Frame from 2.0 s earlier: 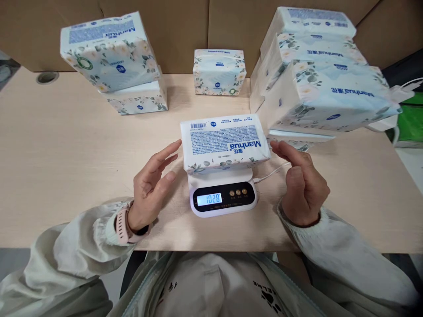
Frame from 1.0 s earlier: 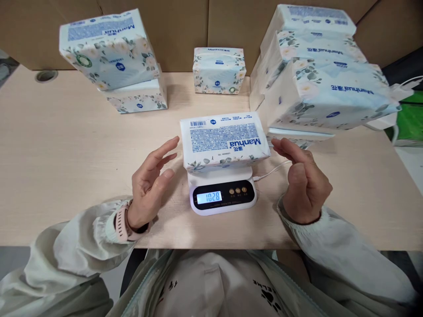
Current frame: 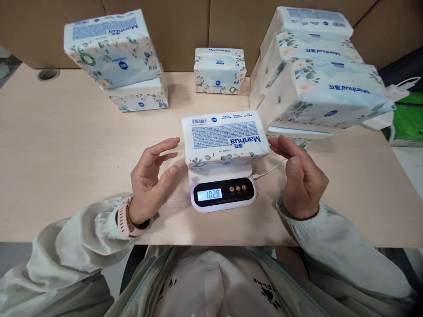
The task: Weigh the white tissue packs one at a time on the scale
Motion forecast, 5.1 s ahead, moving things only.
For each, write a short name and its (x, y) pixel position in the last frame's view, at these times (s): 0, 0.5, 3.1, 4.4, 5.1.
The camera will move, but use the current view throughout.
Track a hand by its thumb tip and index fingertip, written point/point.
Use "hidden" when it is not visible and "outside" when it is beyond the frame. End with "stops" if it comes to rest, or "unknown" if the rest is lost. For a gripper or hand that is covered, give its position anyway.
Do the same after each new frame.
white floral tissue pack: (113, 49) (113, 49) (225, 135) (227, 141) (227, 141)
left hand: (179, 168)/(174, 144) (177, 166)/(173, 154) (172, 183)/(186, 134) (159, 158)/(180, 134) (158, 158)/(178, 133)
right hand: (287, 160)/(284, 137) (285, 157)/(282, 137) (293, 153)/(243, 124) (298, 154)/(268, 144) (301, 152)/(269, 144)

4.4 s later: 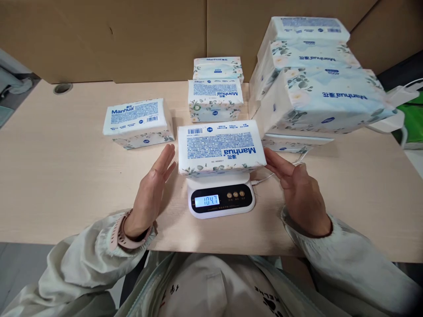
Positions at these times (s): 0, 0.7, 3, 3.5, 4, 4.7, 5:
white floral tissue pack: (221, 149) (221, 149) (121, 159) (119, 155) stops
white floral tissue pack: (138, 123) (138, 123) (138, 123) (136, 114) (203, 145) (219, 154) (219, 154)
left hand: (155, 166)/(177, 142) (154, 166)/(175, 142) (85, 153)/(104, 154) (58, 98)/(122, 115) (126, 200)/(147, 143) (154, 190)/(162, 153) (153, 189)/(163, 153)
right hand: (295, 161)/(265, 151) (296, 160)/(265, 151) (136, 171)/(132, 162) unknown

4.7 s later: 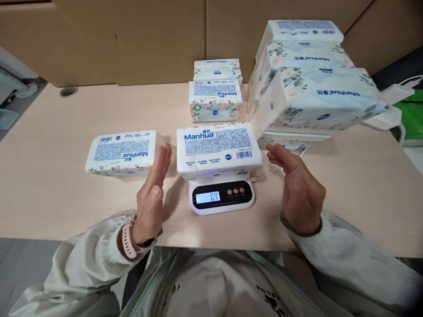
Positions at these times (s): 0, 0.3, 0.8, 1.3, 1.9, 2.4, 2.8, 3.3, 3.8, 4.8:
left hand: (158, 184)/(164, 149) (156, 183)/(166, 150) (155, 185)/(167, 149) (156, 186)/(168, 149) (157, 187)/(168, 149) (157, 187)/(168, 150) (157, 186)/(168, 150) (159, 187)/(168, 150) (158, 187)/(169, 150) (164, 183)/(174, 149)
right hand: (290, 170)/(274, 144) (292, 167)/(277, 145) (295, 166)/(279, 145) (297, 165)/(282, 146) (298, 166)/(282, 146) (298, 165)/(282, 145) (299, 166)/(283, 145) (299, 166)/(282, 146) (299, 166)/(283, 146) (284, 169)/(275, 142)

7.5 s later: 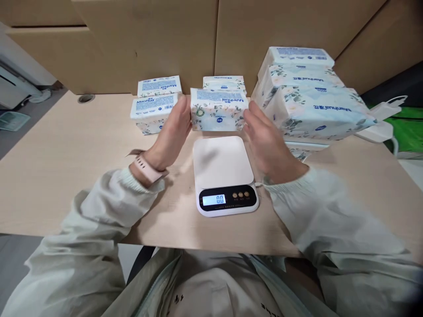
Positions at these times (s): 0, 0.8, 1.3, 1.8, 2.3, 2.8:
white floral tissue pack: (219, 110) (223, 147) stops
left hand: (189, 91)/(207, 95) (177, 172)/(183, 142) (170, 174)/(181, 144) (166, 173)/(181, 145) (164, 174)/(181, 145) (156, 170)/(180, 146)
right hand: (243, 112)/(246, 97) (287, 180)/(280, 155) (292, 170)/(273, 155) (297, 169)/(275, 156) stops

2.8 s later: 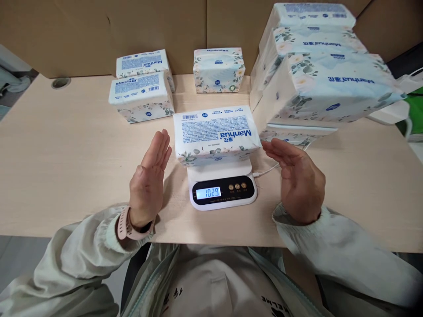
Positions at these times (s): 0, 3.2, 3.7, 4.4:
white floral tissue pack: (219, 70) (191, 45) (221, 134) (224, 128)
right hand: (302, 153)/(276, 141) (244, 51)/(242, 37) (257, 162)/(260, 128) (293, 169)/(288, 142)

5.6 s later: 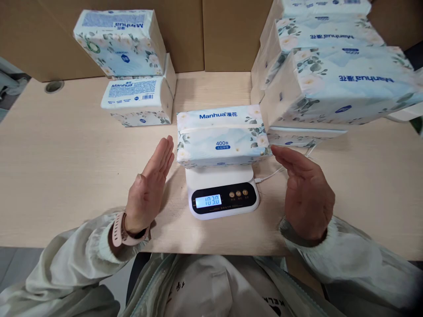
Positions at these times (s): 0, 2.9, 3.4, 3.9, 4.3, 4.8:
white floral tissue pack: (344, 86) (260, 114) (220, 142) stops
right hand: (309, 176)/(287, 149) (319, 173)/(342, 99) (274, 166)/(272, 127) (289, 161)/(278, 138) (289, 159)/(279, 135) (289, 161)/(283, 137)

